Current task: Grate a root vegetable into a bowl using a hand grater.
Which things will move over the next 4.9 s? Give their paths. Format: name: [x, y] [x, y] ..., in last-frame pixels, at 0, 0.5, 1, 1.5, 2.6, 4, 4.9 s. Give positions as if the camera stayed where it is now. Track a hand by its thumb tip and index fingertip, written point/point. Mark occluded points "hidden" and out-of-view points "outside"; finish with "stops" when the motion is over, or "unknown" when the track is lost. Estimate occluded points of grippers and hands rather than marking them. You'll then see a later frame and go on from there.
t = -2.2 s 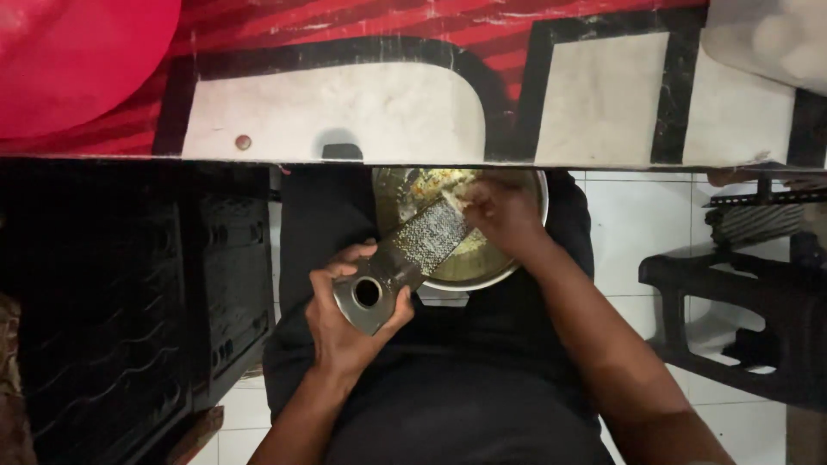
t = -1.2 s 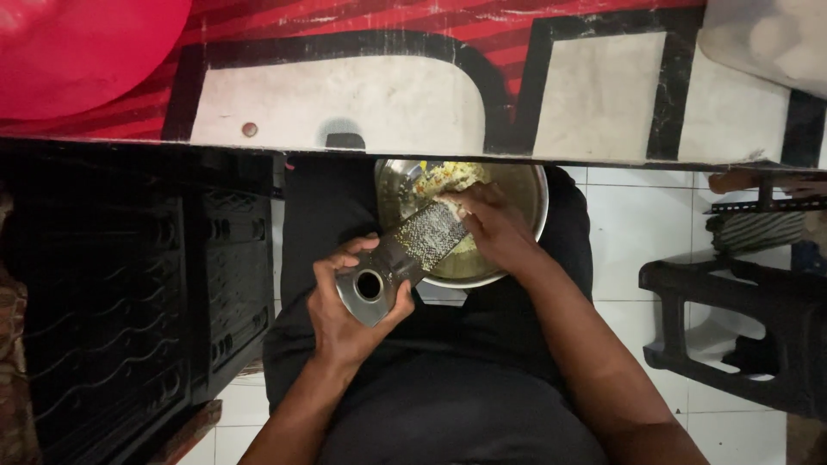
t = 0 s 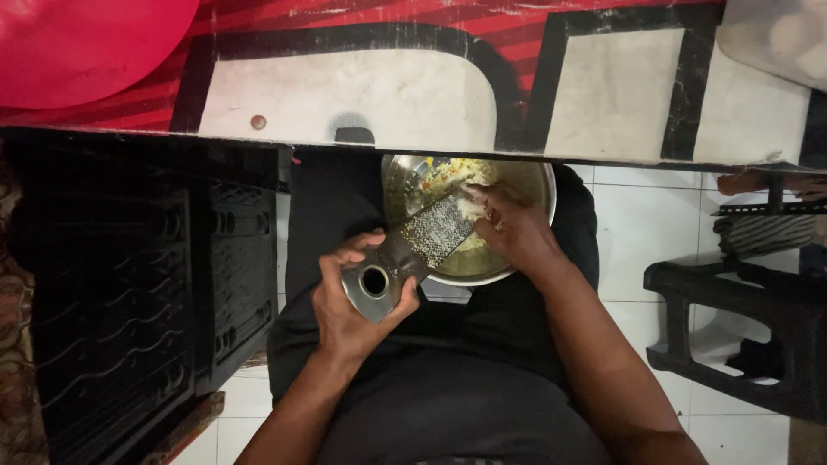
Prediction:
pale root vegetable piece: [469, 207] [472, 213] [470, 207] [472, 208] [471, 206] [470, 210] [453, 231]
right hand: [474, 227]/[467, 188] [483, 227]/[482, 195] [471, 221]/[478, 203] [476, 223]/[483, 203] [474, 217]/[481, 209] [474, 224]/[477, 204] [457, 238]/[453, 222]

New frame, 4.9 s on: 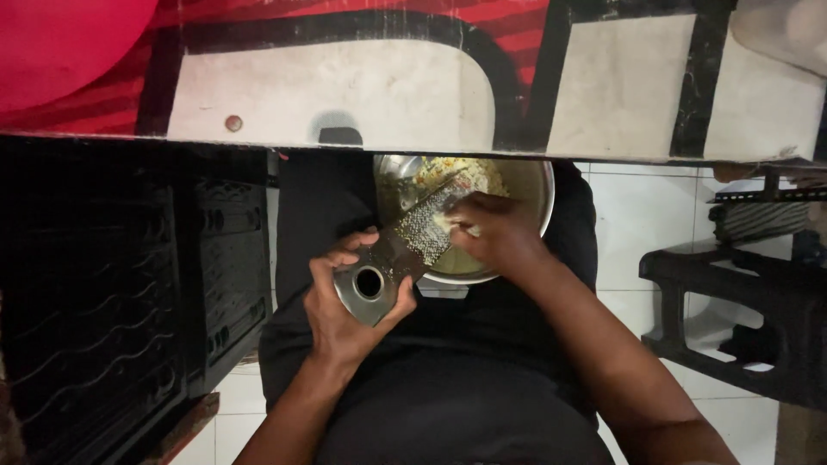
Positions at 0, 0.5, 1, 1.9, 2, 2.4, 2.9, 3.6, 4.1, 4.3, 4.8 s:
pale root vegetable piece: [447, 223] [455, 191] [455, 204] [468, 202] [459, 210] [450, 217] [454, 221] [459, 209] [467, 187] [452, 195] [457, 211]
right hand: [451, 230]/[446, 214] [459, 201]/[464, 189] [460, 211]/[466, 203] [469, 212]/[473, 203] [464, 220]/[469, 207] [452, 223]/[454, 211] [465, 230]/[455, 217] [457, 218]/[469, 213] [468, 194]/[477, 191] [455, 202]/[459, 194] [460, 218]/[460, 207]

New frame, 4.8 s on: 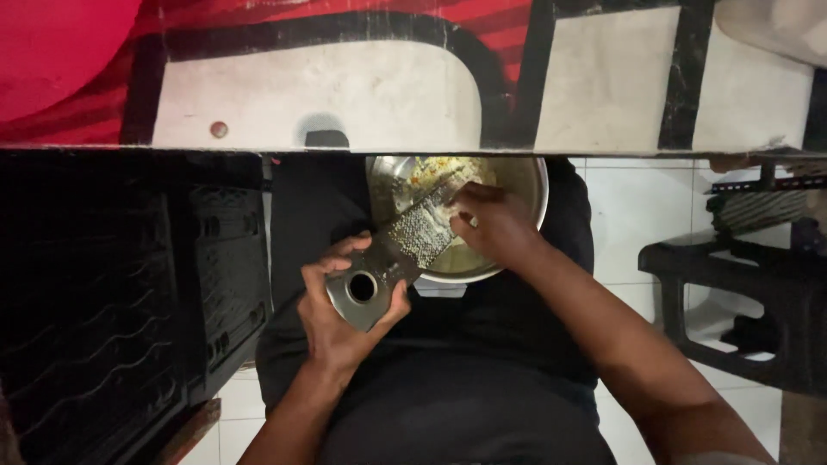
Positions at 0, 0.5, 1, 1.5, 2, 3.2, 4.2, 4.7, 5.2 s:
pale root vegetable piece: [451, 212] [453, 205] [465, 205] [438, 223] [457, 198] [455, 213] [457, 227] [463, 225] [465, 208]
right hand: [454, 219]/[453, 208] [460, 212]/[459, 207] [469, 215]/[469, 202] [444, 230]/[438, 217] [461, 210]/[452, 180] [464, 220]/[458, 201] [466, 230]/[461, 217] [470, 229]/[466, 219] [481, 216]/[473, 201]

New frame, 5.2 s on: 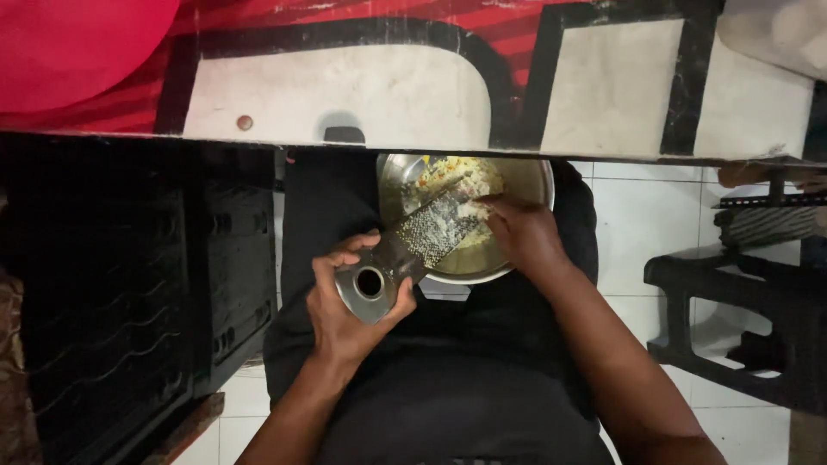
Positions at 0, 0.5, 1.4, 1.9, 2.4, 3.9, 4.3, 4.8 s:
pale root vegetable piece: [473, 209] [465, 212] [459, 223] [469, 200] [448, 232] [455, 210] [464, 203] [456, 233]
right hand: [488, 218]/[481, 202] [469, 224]/[475, 213] [466, 234]/[465, 216] [471, 210]/[480, 202] [452, 242]/[453, 230] [459, 217]/[457, 202] [464, 209]/[466, 197] [461, 240]/[457, 225]

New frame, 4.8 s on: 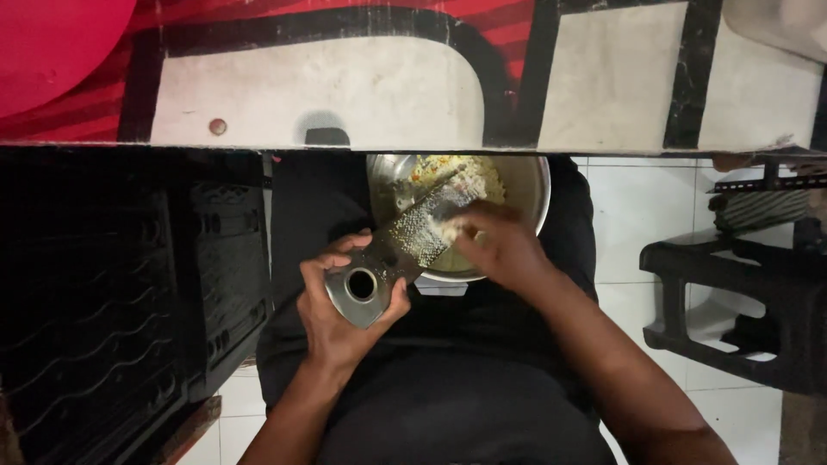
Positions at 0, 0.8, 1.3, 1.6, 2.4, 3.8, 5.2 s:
pale root vegetable piece: [450, 230] [471, 198] [466, 183] [485, 171] [448, 219] [444, 230] [448, 223]
right hand: [455, 237]/[450, 222] [474, 208]/[480, 197] [469, 189]/[476, 182] [486, 175]/[485, 160] [459, 226]/[457, 214] [453, 235]/[452, 223] [452, 230]/[445, 211]

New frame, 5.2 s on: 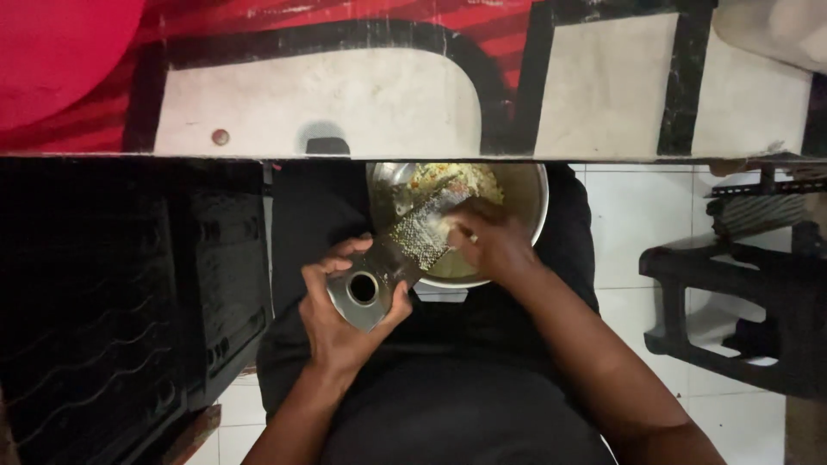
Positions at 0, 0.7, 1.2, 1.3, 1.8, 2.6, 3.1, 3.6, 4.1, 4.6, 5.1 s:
pale root vegetable piece: [447, 227] [468, 193] [452, 204] [451, 207] [453, 210] [457, 211] [455, 207] [460, 208] [467, 209] [469, 214] [453, 221]
right hand: [450, 234]/[444, 215] [477, 200]/[464, 180] [463, 211]/[465, 189] [461, 213]/[466, 189] [460, 219]/[459, 193] [462, 215]/[466, 199] [457, 217]/[449, 194] [467, 216]/[471, 205] [471, 217]/[472, 199] [474, 219]/[483, 213] [461, 226]/[463, 215]

